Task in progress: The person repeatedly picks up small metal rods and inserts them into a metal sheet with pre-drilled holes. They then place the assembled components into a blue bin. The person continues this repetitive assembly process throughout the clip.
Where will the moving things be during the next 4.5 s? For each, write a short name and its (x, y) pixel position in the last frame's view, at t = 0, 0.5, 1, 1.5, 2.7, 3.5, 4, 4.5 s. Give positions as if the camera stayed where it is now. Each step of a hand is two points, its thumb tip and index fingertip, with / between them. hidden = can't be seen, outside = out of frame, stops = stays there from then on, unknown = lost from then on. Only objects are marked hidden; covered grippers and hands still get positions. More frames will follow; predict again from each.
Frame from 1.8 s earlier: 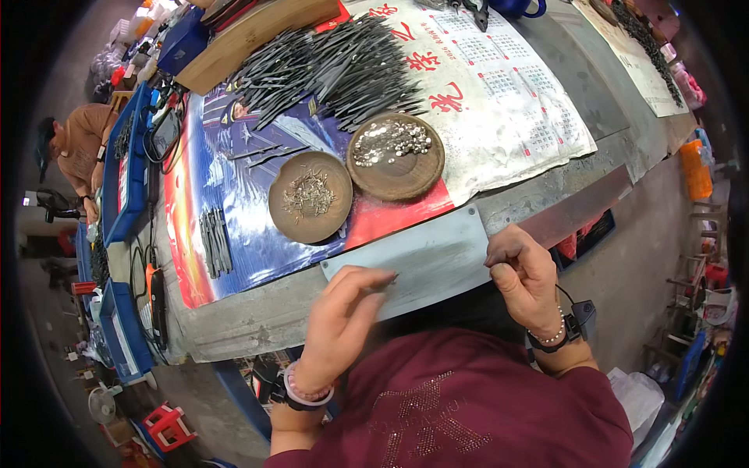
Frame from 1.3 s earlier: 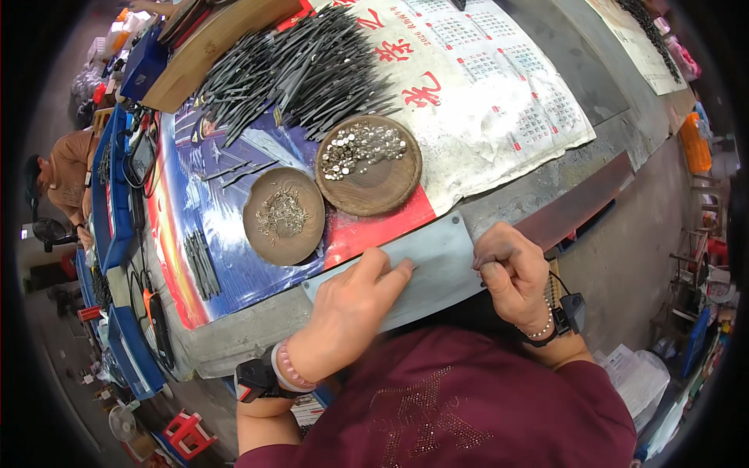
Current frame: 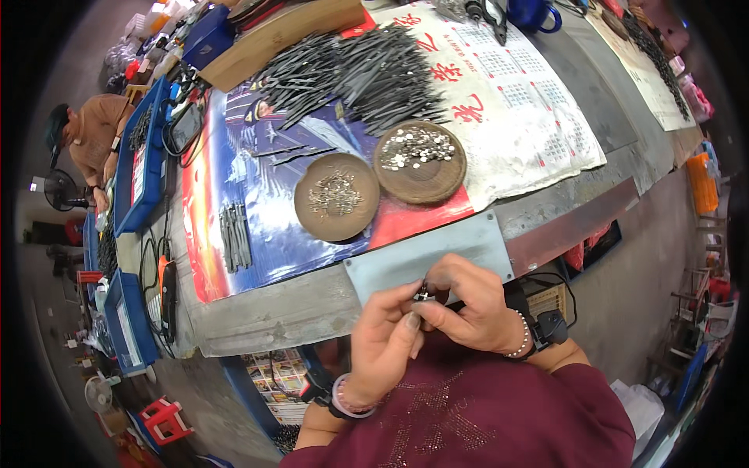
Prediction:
thin dark gray rod: (421, 292) (401, 303) (403, 313) (410, 306) (399, 309) (232, 263) stops
left hand: (410, 319)/(413, 282) (395, 323)/(381, 295) (397, 337)/(384, 311) (405, 328)/(394, 304) (390, 333)/(385, 303) (206, 241)/(198, 224) (264, 364)/(273, 321) outside
right hand: (420, 306)/(428, 287) (390, 314)/(399, 302) (399, 325)/(407, 308) (403, 314)/(411, 302) (398, 315)/(400, 304) (409, 315)/(411, 309) (467, 372)/(534, 227) unknown

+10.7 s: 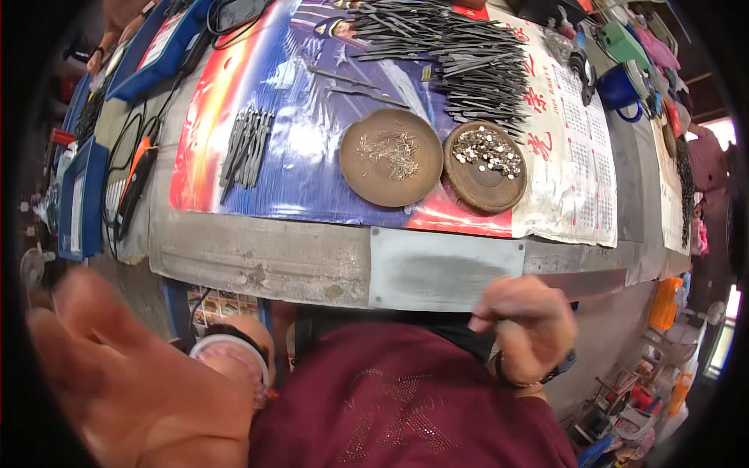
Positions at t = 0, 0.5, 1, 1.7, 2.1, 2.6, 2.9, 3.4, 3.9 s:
thin dark gray rod: (343, 78) (343, 78) (343, 78) (343, 78) (343, 78) (343, 78) (343, 78) (336, 63) (344, 269)

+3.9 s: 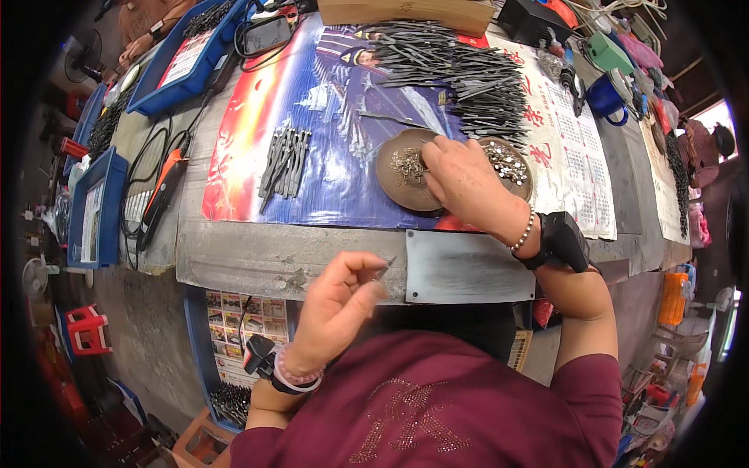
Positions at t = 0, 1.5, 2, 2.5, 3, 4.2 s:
thin dark gray rod: (384, 268) (425, 282) (436, 301) (465, 328) (457, 338) (458, 309)
left hand: (379, 285)/(382, 260) (419, 290)/(422, 281) (432, 306)/(435, 295) (456, 332)/(457, 321) (460, 347)/(456, 339) (448, 316)/(459, 304)
right hand: (426, 177)/(433, 168) (437, 147)/(444, 151) (473, 267)/(474, 281) (477, 316)/(479, 321) (474, 338)/(477, 333) (466, 330)/(481, 318)

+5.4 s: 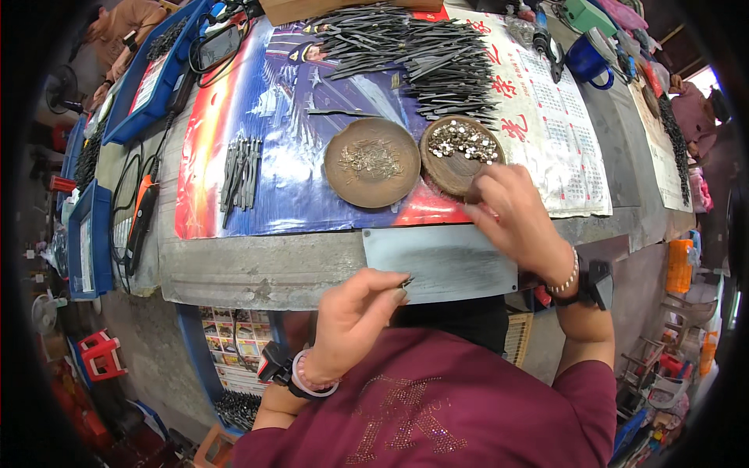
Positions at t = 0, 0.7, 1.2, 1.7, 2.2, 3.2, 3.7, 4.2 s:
thin dark gray rod: (403, 283) (439, 285) (433, 294) (439, 301) (421, 303) (416, 276) (459, 253) (419, 255)
left hand: (395, 294)/(404, 276) (430, 308)/(439, 281) (427, 315)/(430, 295) (426, 319)/(436, 301) (417, 325)/(417, 297) (400, 289)/(414, 274) (428, 266)/(454, 252) (389, 269)/(417, 256)
right hand: (471, 214)/(479, 203) (439, 299)/(450, 290) (432, 303)/(440, 289) (417, 306)/(433, 306) (438, 277)/(489, 231) (512, 271)/(518, 270) (507, 277)/(514, 275) (507, 278)/(516, 277)

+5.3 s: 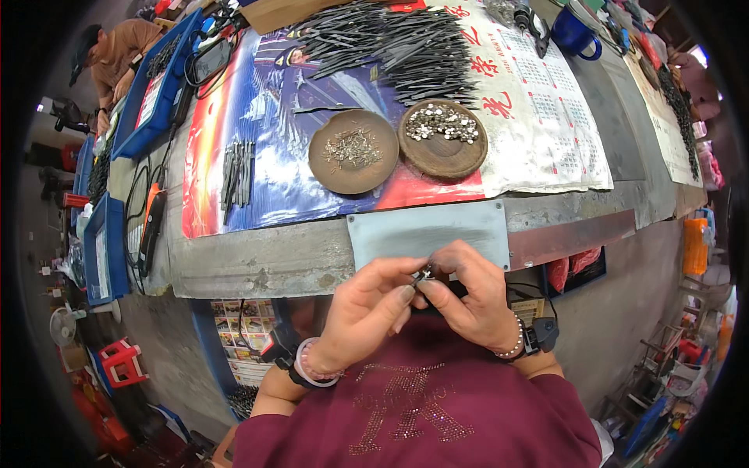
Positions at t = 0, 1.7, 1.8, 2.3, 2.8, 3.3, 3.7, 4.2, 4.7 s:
thin dark gray rod: (420, 276) (402, 265) (403, 266) (414, 282) (416, 282) (395, 277) (333, 258) (228, 166) (223, 188)
left hand: (404, 292)/(419, 258) (397, 291)/(396, 255) (397, 291)/(397, 256) (407, 301)/(412, 258) (406, 301)/(413, 264) (386, 299)/(390, 261) (328, 278)/(326, 240) (224, 172)/(217, 153) (228, 223)/(214, 198)
right hand: (425, 284)/(434, 274) (404, 283)/(410, 272) (403, 282)/(410, 272) (417, 277)/(422, 270) (418, 279)/(420, 274) (390, 291)/(397, 279) (421, 254)/(409, 249) (426, 262)/(425, 257) (419, 266)/(422, 262)

